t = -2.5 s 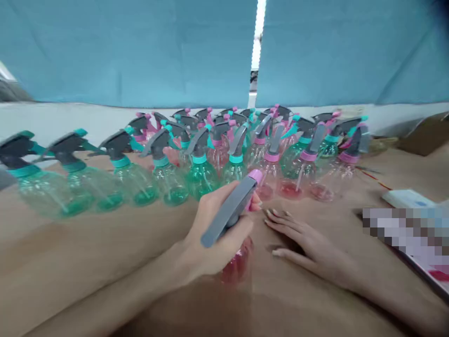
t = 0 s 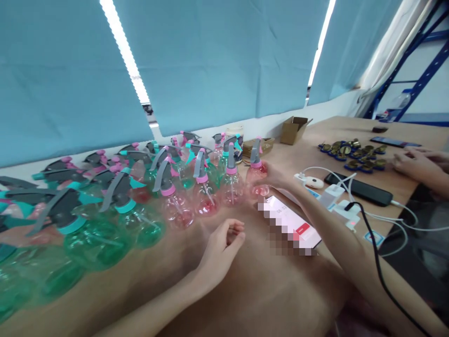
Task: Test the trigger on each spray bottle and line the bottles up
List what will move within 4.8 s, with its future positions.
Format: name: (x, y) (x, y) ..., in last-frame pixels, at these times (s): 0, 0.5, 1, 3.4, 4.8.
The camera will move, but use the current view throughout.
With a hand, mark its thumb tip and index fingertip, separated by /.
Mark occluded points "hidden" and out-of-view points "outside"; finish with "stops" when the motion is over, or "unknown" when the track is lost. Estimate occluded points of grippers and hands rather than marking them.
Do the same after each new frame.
pink spray bottle: (257, 171) (254, 173) hidden hidden (216, 202)
left hand: (242, 234)/(245, 229) (247, 215)/(248, 212) (255, 208)/(257, 205) unknown

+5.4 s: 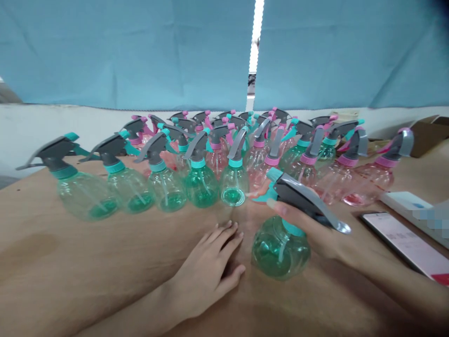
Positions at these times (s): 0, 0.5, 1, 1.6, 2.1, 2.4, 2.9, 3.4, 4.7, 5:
right hand: (273, 205)/(260, 205) (275, 206)/(276, 219) (268, 206)/(250, 197) (269, 208)/(254, 207) (269, 208)/(258, 213) stops

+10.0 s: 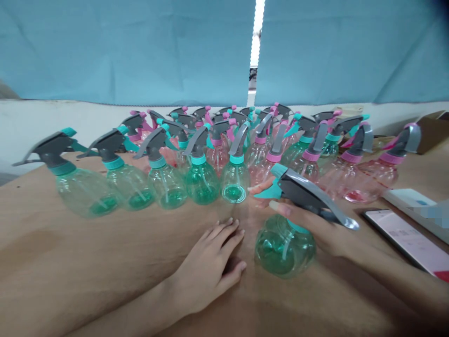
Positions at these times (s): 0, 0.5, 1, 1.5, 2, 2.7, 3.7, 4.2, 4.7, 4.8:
green spray bottle: (287, 234) (287, 234) (287, 234) (288, 234) (288, 234) (288, 234) (279, 236) (184, 269) outside outside
left hand: (242, 264)/(245, 234) (242, 264)/(246, 234) (242, 264)/(245, 233) (242, 264)/(245, 233) (242, 263)/(245, 233) (242, 263)/(245, 232) (245, 265)/(246, 231) (205, 298)/(188, 238) unknown
right hand: (272, 205)/(257, 192) (272, 206)/(257, 188) (272, 207)/(257, 190) (271, 207)/(256, 190) (273, 205)/(267, 202) (273, 206)/(265, 202) (265, 204)/(254, 191) (151, 242)/(150, 224) outside outside

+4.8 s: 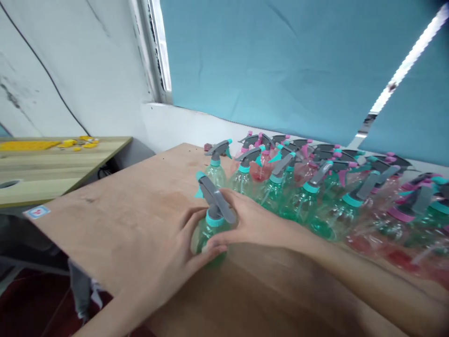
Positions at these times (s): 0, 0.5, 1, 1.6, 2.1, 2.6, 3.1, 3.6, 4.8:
green spray bottle: (213, 227) (178, 180) (188, 170) (191, 166) stops
green spray bottle: (215, 169) (215, 169) (214, 176) (214, 177) (214, 208) (293, 267) (373, 284) (404, 285) (409, 280)
left hand: (219, 241)/(215, 216) (182, 183)/(177, 172) (189, 171)/(185, 161) (189, 173)/(178, 156) (214, 231)/(207, 198) outside/(295, 249) outside/(362, 258) outside/(346, 253) (331, 291)/(331, 258)
right hand: (208, 244)/(206, 201) (212, 183)/(218, 167) (210, 173)/(216, 158) (207, 174)/(212, 166) (219, 217)/(209, 196) (329, 296)/(287, 234) (375, 260)/(359, 236) (395, 250)/(374, 238) (401, 248)/(381, 238)

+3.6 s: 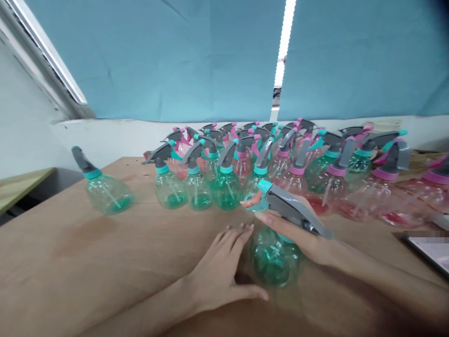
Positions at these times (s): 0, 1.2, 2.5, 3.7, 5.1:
green spray bottle: (277, 246) (278, 232) stops
left hand: (272, 308)/(259, 228) (253, 269)/(254, 237) stops
right hand: (261, 218)/(251, 211) (266, 214)/(259, 209) (262, 219)/(254, 202) (264, 218)/(254, 206) (264, 219)/(257, 205)

